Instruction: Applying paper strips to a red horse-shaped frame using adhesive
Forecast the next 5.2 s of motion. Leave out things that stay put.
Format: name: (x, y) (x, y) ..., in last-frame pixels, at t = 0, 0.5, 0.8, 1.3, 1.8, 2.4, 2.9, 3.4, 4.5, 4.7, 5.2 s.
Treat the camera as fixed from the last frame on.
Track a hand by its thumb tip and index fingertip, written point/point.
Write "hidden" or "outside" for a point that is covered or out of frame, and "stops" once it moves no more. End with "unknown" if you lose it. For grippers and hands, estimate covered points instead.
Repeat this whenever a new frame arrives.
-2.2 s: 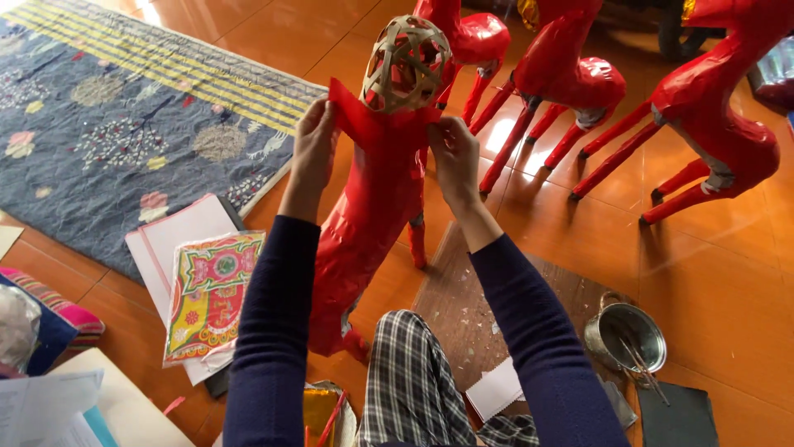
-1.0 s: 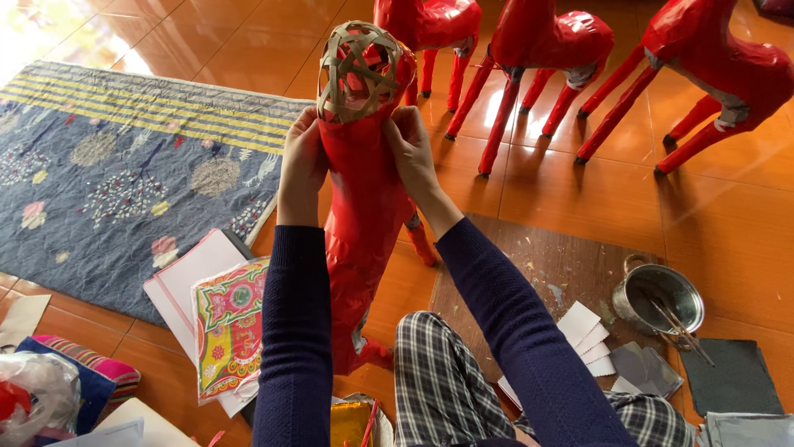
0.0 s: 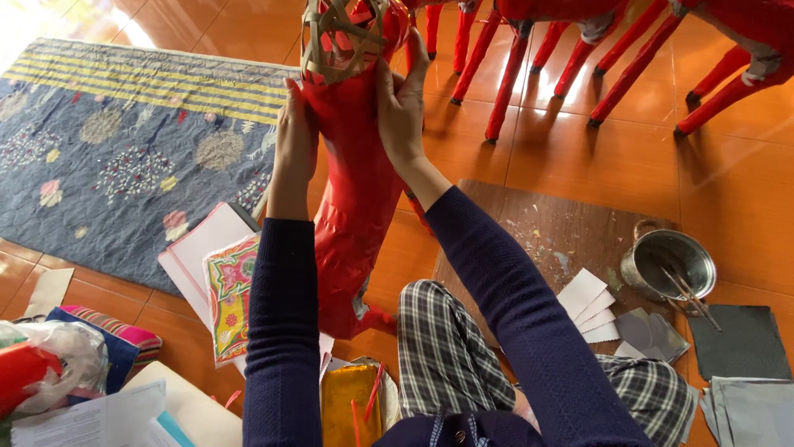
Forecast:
red paper strip with white back: hidden hidden (522, 335) (521, 326) (509, 324) (499, 308) (518, 292) (497, 312) (510, 320) stops
glue brush stick: (671, 281) (671, 281) (671, 281) (671, 281) (671, 281) (682, 286) (649, 293) (614, 285) (524, 368) (524, 374) (526, 305)
left hand: (287, 79)/(333, 82) (266, 180)/(293, 159) (487, 301)/(492, 306) (490, 320)/(490, 320) (504, 329)/(502, 324) (489, 317)/(488, 304) (512, 294)/(509, 273) (490, 329)/(487, 315) (498, 333)/(494, 335) stops
right hand: (383, 64)/(414, 28) (469, 275)/(467, 275) (533, 344)/(538, 333) (501, 348)/(505, 340) (608, 293)/(600, 293) (684, 300)/(684, 303) (643, 321)/(651, 313) (620, 315)/(613, 308) (544, 396)/(536, 385) (547, 399)/(536, 388) (538, 332)/(529, 317)

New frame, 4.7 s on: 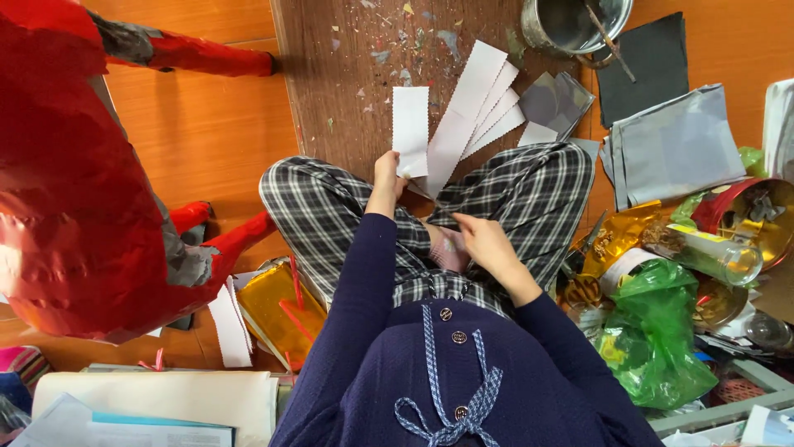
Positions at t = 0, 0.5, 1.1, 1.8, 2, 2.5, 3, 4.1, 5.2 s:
red paper strip with white back: (411, 130) (408, 134) (409, 136) (416, 153) (396, 162) (125, 338) hidden outside hidden
glue brush stick: (434, 205) (417, 123) (443, 126) (581, 42) stops
left hand: (399, 152)/(397, 154) (400, 153)/(397, 154) (399, 163)/(400, 152) (405, 156)/(409, 147) (395, 166)/(395, 158) (164, 328)/(156, 327) unknown
right hand: (462, 224)/(449, 215) (437, 158)/(424, 140) (468, 169)/(457, 146) (475, 149)/(472, 97) (419, 162)/(416, 157) (78, 379)/(73, 369) unknown

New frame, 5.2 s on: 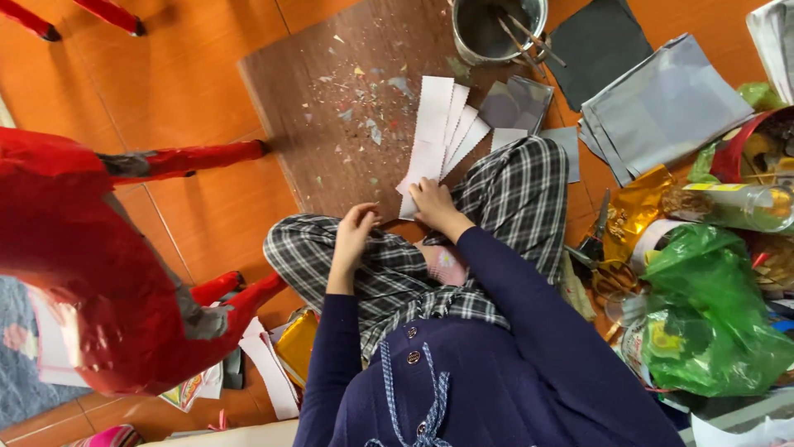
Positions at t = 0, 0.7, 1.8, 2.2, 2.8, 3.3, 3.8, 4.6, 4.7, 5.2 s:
long red paper strip with white back: hidden (412, 174) (428, 139) (397, 158) (378, 160) (377, 165) (379, 165) (379, 169) (382, 169) (374, 165)
glue brush stick: (517, 43) (517, 43) (517, 43) (517, 43) (517, 25) (494, 48) (466, 62) (358, 154) (358, 152) (404, 225)
left hand: (371, 213)/(375, 203) (411, 194)/(406, 173) (413, 180)/(402, 168) (411, 197)/(409, 176) (389, 188)/(384, 170) (388, 191)/(380, 175) (391, 185)/(384, 176) (393, 196)/(390, 193) (394, 196)/(389, 195) (382, 191)/(382, 197)
right hand: (415, 214)/(412, 190) (428, 176)/(452, 143) (598, 158)/(635, 146) (492, 120)/(490, 109) (503, 49)/(506, 50) (505, 89)/(504, 70) (475, 102)/(475, 92) (387, 170)/(373, 161) (390, 173)/(376, 160) (443, 243)/(427, 234)

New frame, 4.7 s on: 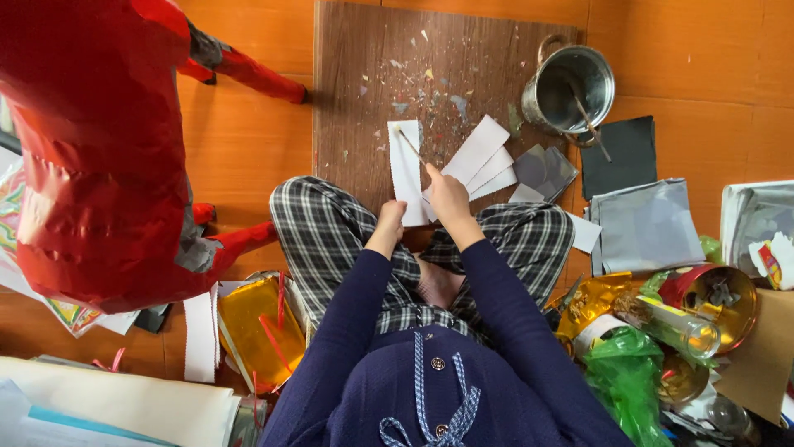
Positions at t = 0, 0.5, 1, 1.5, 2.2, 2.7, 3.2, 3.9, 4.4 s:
long red paper strip with white back: (407, 171) (406, 165) (408, 165) (409, 167) (419, 161) (451, 170) (474, 202) outside hidden
glue brush stick: (413, 149) (425, 240) (419, 149) (429, 151) (546, 103) (578, 111) stops
left hand: (408, 202)/(400, 198) (405, 192)/(397, 197) (407, 195)/(398, 195) (408, 198)/(403, 198) (424, 185)/(428, 181) (427, 152)/(438, 149) (461, 195)/(458, 178) outside unknown
right hand: (437, 183)/(427, 164) (458, 268)/(444, 253) (445, 180)/(434, 164) (455, 179)/(440, 167) (557, 152)/(561, 134) (488, 189)/(468, 188) (481, 189)/(483, 184) (257, 79)/(208, 11) unknown

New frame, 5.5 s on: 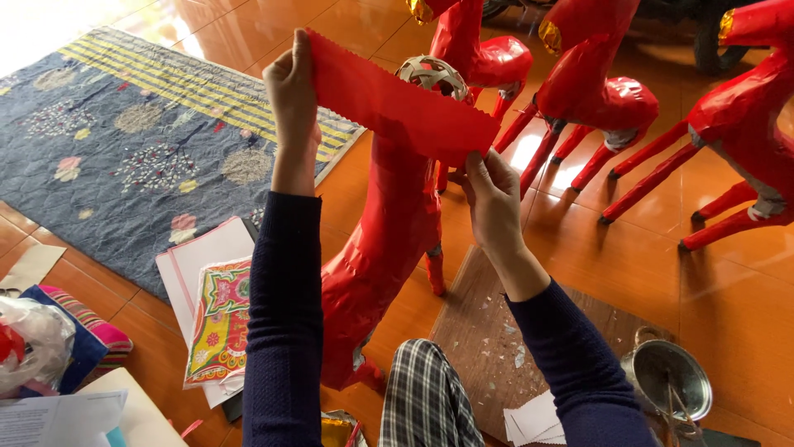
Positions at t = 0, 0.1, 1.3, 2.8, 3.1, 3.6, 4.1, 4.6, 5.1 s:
long red paper strip with white back: (399, 102) (399, 102) (414, 120) (410, 117) (411, 118) (414, 119) (401, 120) (381, 112) (413, 125)
left hand: (302, 34)/(312, 79) (305, 35)/(313, 80) (384, 70)/(365, 101) (359, 50)/(359, 88) (385, 77)/(368, 101) (397, 88)/(399, 91) (340, 63)/(352, 73) (279, 53)/(303, 58) (374, 67)/(385, 68)
right hand: (472, 155)/(458, 142) (470, 155)/(455, 151) (456, 149)/(444, 152) (463, 139)/(456, 152) (454, 135)/(447, 144) (453, 138)/(450, 150) (458, 167)/(449, 174) (464, 158)/(457, 173) (457, 139)/(452, 153)

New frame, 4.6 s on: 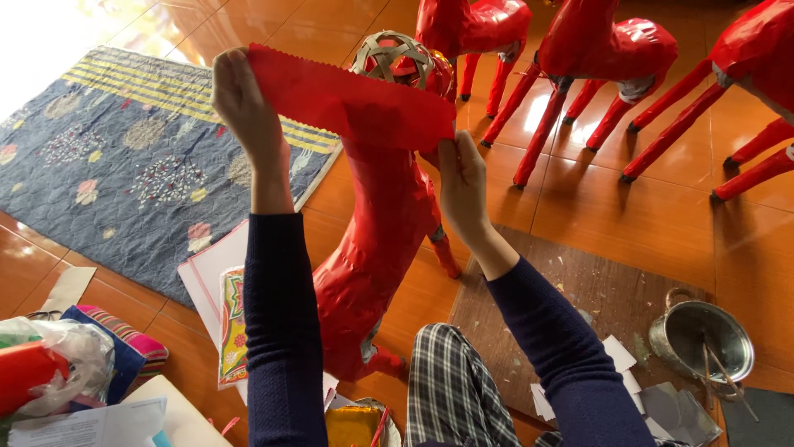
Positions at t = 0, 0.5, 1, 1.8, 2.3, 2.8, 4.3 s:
red paper horse frame with woven head: (387, 223) (387, 223) (387, 223) (387, 223) (387, 223) (387, 223) (646, 283)
long red paper strip with white back: (354, 102) (393, 110) (389, 115) (393, 117) (389, 117) hidden outside
left hand: (232, 56)/(260, 57) (341, 54)/(354, 53) (368, 73)/(374, 61) (338, 109)/(371, 127) (329, 106)/(356, 117) (439, 312)/(457, 303) (595, 358)/(608, 337)
right hand: (444, 140)/(439, 158) (438, 120)/(434, 136) (426, 116)/(425, 131) (447, 113)/(470, 86) (480, 100)/(470, 93) (602, 371)/(590, 365) (630, 312)/(667, 292)

